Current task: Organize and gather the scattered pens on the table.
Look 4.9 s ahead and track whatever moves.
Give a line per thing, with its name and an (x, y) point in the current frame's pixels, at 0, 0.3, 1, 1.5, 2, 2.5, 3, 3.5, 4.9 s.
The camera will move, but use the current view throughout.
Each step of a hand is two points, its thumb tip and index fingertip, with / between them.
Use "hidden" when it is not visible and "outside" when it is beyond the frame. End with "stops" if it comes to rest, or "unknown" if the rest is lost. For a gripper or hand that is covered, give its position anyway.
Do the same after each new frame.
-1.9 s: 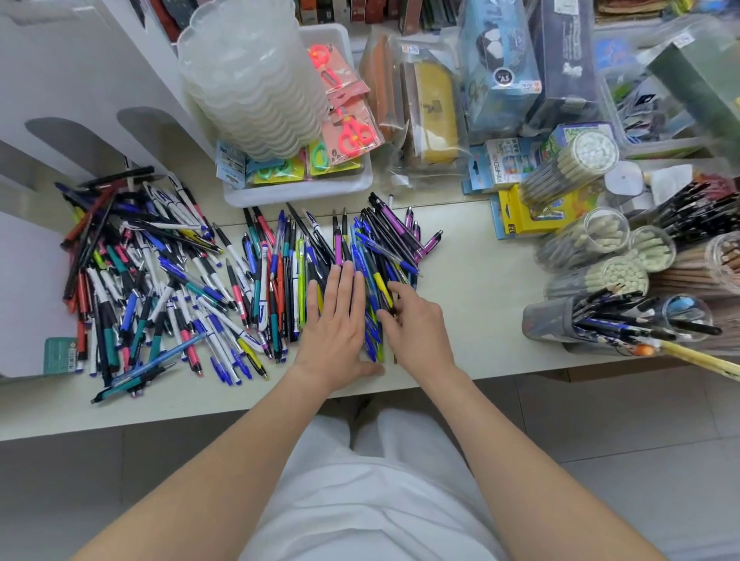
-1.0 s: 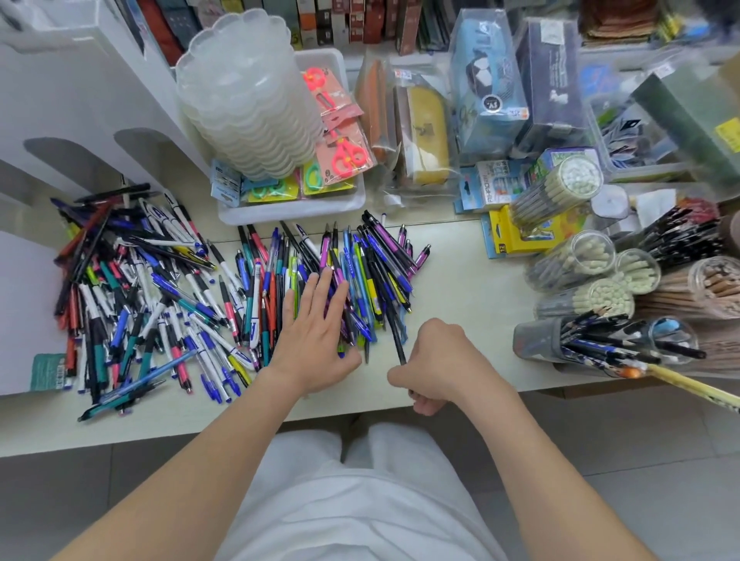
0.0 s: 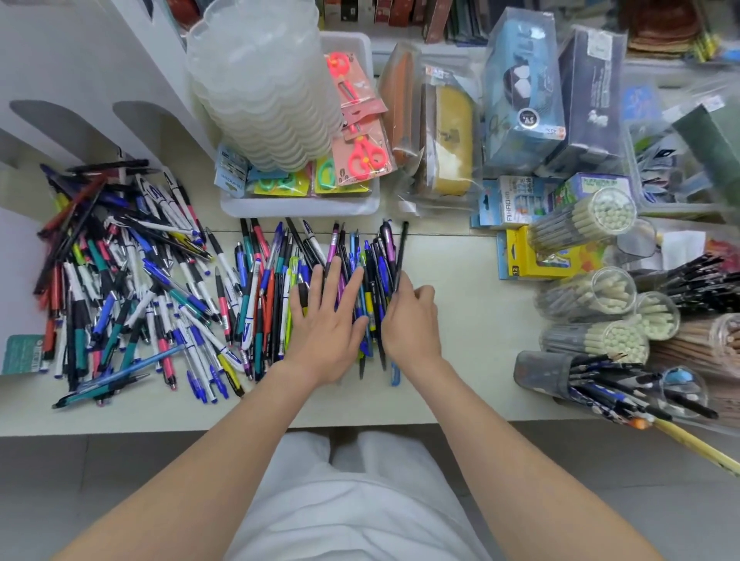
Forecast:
purple pen with dark grip: (420, 262) (413, 254) (420, 256) (420, 294) (420, 334) (426, 328) (426, 328) (452, 294) (423, 310)
bunch of blue, black and purple pens: (368, 283) (381, 289) (375, 282) (380, 289) (377, 285) (382, 288) (390, 295) (389, 297) (356, 297)
heap of white, red and teal pens: (133, 283) (133, 283) (133, 283) (133, 283) (133, 283) (133, 283) (133, 283) (133, 283) (125, 269)
left hand: (364, 312)/(355, 267) (382, 291)/(387, 265) (402, 391)/(400, 286) (401, 369)/(395, 289) (396, 351)/(388, 274) (415, 362)/(391, 269) (406, 375)/(384, 276) (395, 358)/(395, 281) (173, 337)/(180, 299)
right hand: (397, 299)/(395, 275) (405, 311)/(403, 302) (418, 266)/(430, 266) (421, 279)/(428, 247) (416, 285)/(413, 255) (410, 256)/(393, 221) (446, 280)/(451, 258) (450, 295)/(446, 291) (218, 305)/(257, 287)

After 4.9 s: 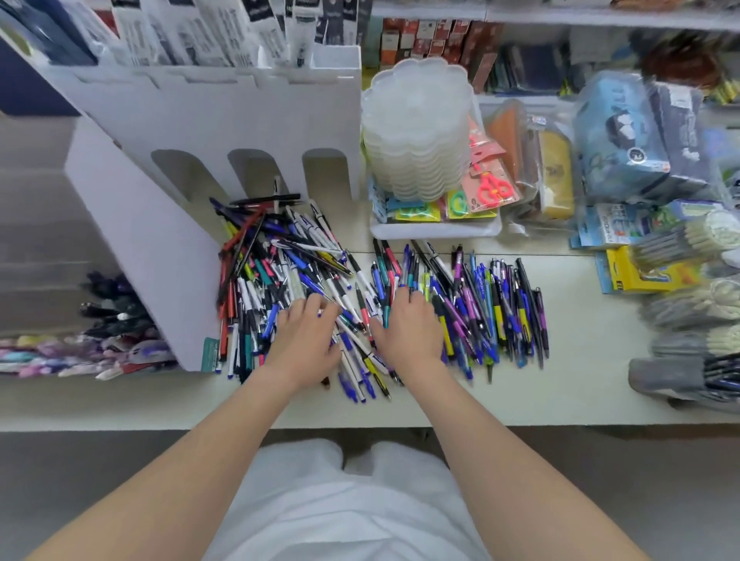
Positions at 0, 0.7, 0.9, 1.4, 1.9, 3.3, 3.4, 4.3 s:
bunch of blue, black and purple pens: (486, 307) (486, 307) (486, 307) (486, 307) (486, 307) (482, 298) (481, 299) (461, 311)
heap of white, red and teal pens: (295, 283) (291, 282) (292, 284) (288, 285) (278, 276) (280, 288) stops
teal and black pen: hidden hidden hidden (273, 401) (287, 421) hidden hidden hidden
handful of white and blue pens: (355, 368) (347, 367) (339, 358) (340, 341) (379, 286) (444, 297) (444, 298) (452, 313)
left hand: (338, 342)/(339, 309) (317, 368)/(300, 321) (311, 365)/(291, 337) (300, 341)/(282, 338) (302, 332)/(291, 332) (406, 306)/(400, 298) (403, 306)/(397, 300) (388, 324)/(380, 287)
right hand: (372, 314)/(401, 299) (356, 330)/(369, 318) (330, 358)/(358, 347) (348, 357)/(352, 349) (389, 306)/(397, 306) (463, 316)/(468, 295) (463, 315)/(469, 297) (493, 298)/(532, 276)

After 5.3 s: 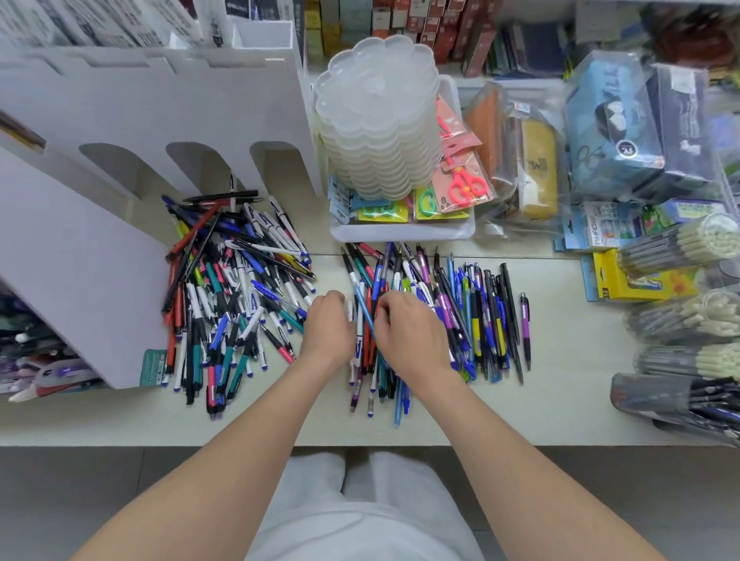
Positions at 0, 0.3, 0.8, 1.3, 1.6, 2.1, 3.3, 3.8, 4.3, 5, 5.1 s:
bunch of blue, black and purple pens: (445, 315) (438, 315) (435, 313) (414, 326) (428, 320) (444, 319) (436, 317) (439, 326) (429, 321) stops
small handful of black and pink pens: hidden hidden hidden hidden (359, 259) (359, 259) (328, 268) (399, 221) (458, 294) (459, 307) (459, 307)
left hand: (342, 321)/(341, 304) (350, 309)/(352, 297) (357, 311)/(357, 303) (369, 339)/(356, 303) (377, 326)/(354, 298) (363, 314)/(347, 301) (347, 346)/(334, 318) (348, 333)/(342, 322) (366, 337)/(358, 320) (383, 327)/(358, 311) (378, 322)/(354, 310)
right hand: (385, 307)/(386, 311) (377, 275)/(381, 257) (373, 271)/(372, 274) (424, 251)/(421, 233) (444, 308)/(441, 291) (379, 285)/(379, 276) (348, 279)/(354, 278) (385, 231)/(389, 232) (457, 317)/(469, 307) (368, 389)/(392, 396) (371, 388)/(386, 392)

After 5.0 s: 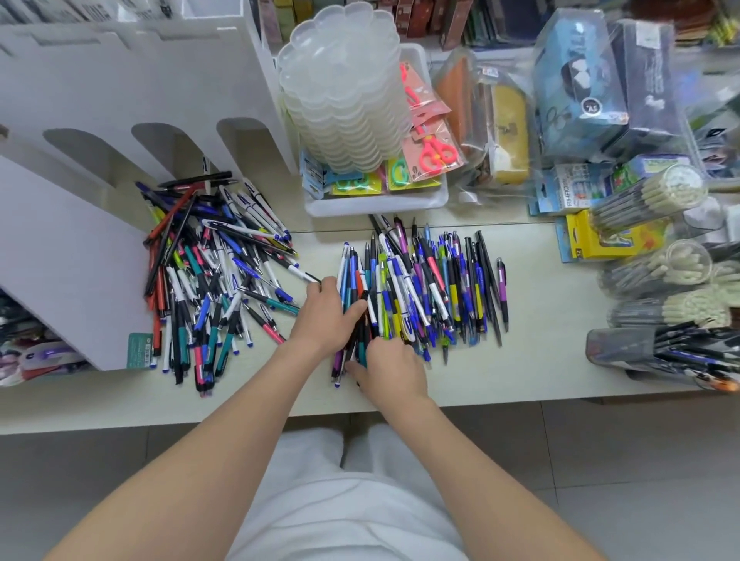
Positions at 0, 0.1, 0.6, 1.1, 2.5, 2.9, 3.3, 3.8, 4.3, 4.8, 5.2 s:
heap of white, red and teal pens: (214, 275) (214, 275) (214, 275) (214, 275) (231, 279) (236, 290) (247, 295) (246, 305) (236, 297) (221, 294) (222, 297)
handful of black, red and white pens: (187, 194) (187, 194) (187, 194) (187, 194) (211, 201) (238, 223) (219, 231) (206, 167) (254, 243) (254, 277) hidden
left hand: (363, 299)/(338, 286) (357, 294)/(335, 285) (350, 296)/(326, 286) (340, 295)/(331, 292) (217, 207)/(212, 197) (240, 227)/(241, 221) (240, 234)/(238, 215) (211, 188)/(217, 183) (261, 268)/(256, 251) (236, 336)/(216, 339) (239, 348)/(221, 361)
right hand: (351, 359)/(374, 363) (353, 358)/(368, 361) (387, 341)/(408, 350) (394, 292)/(413, 308) (250, 253)/(274, 239) (252, 282)/(280, 269) (303, 292)/(310, 275) (309, 291)/(321, 274) (313, 306)/(311, 289) (280, 362)/(288, 360) (269, 370)/(277, 366)

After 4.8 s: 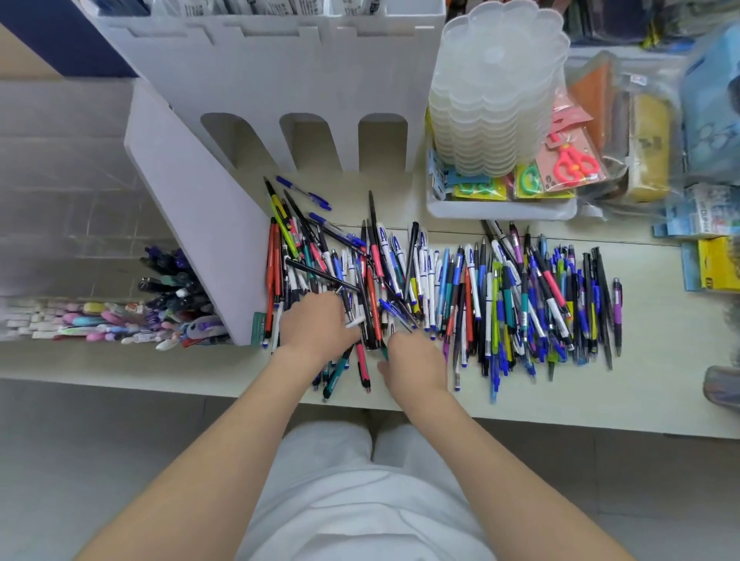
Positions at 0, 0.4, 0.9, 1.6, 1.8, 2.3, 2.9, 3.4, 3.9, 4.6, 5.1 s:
heap of white, red and teal pens: (335, 283) (335, 288) (338, 292) (351, 277) (349, 274) (343, 281) (336, 289) (341, 291) (339, 285) (342, 292) (345, 293)
handful of yellow and black pens: (281, 220) (281, 220) (281, 220) (281, 220) (281, 220) (281, 220) (279, 210) (273, 194) (299, 186) (378, 265) (363, 292)
small handful of blue pens: (338, 231) (338, 231) (338, 231) (338, 231) (338, 231) (338, 231) (324, 208) (332, 214) (380, 196) (399, 282) hidden
left hand: (351, 327)/(333, 327) (350, 338)/(336, 349) (362, 292)/(354, 280) (380, 286)/(378, 243) (386, 276)/(379, 250) (322, 319)/(305, 282) (300, 280)/(284, 229) (301, 213)/(281, 186) (303, 224)/(314, 192) (372, 279)/(372, 247) (314, 296)/(269, 255)
right hand: (389, 357)/(396, 356) (377, 363)/(382, 360) (393, 375)/(417, 385) (428, 286)/(440, 272) (425, 276)/(428, 263) (377, 298)/(388, 308) (355, 238)/(351, 227) (360, 226)/(366, 217) (386, 222)/(381, 221) (394, 287)/(414, 279) (385, 271)/(383, 273)

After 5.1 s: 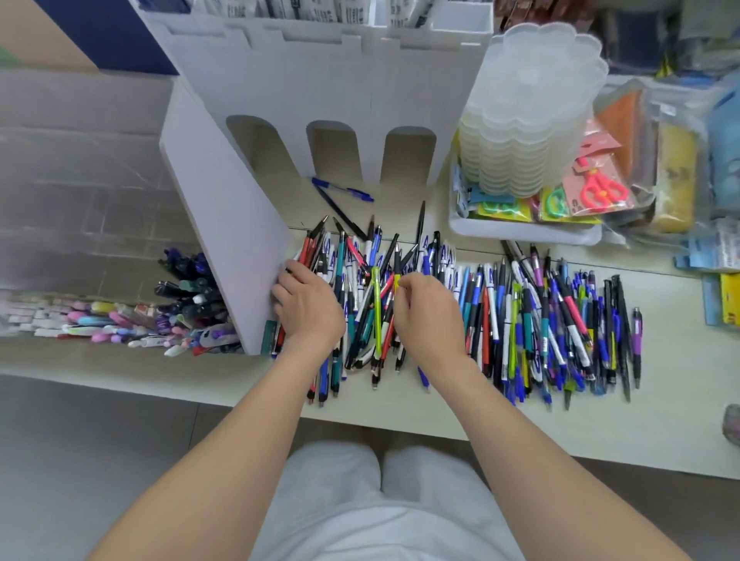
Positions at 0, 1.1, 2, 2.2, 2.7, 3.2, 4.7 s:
heap of white, red and teal pens: (361, 307) (368, 304) (359, 305) (359, 312) (365, 311) (371, 299) (392, 306)
blue capped clear pen: (343, 190) (329, 197) hidden hidden hidden hidden hidden
left hand: (327, 307)/(284, 262) (330, 313)/(308, 269) (314, 321)/(301, 279) (315, 321)/(300, 279) (304, 326)/(290, 290) (347, 280)/(298, 278) (357, 265)/(349, 258)
right hand: (404, 286)/(401, 287) (357, 206)/(356, 196) (353, 263)/(343, 245) (325, 242)/(306, 233) (329, 277)/(299, 274) (423, 332)/(419, 310) (432, 221)/(421, 219)

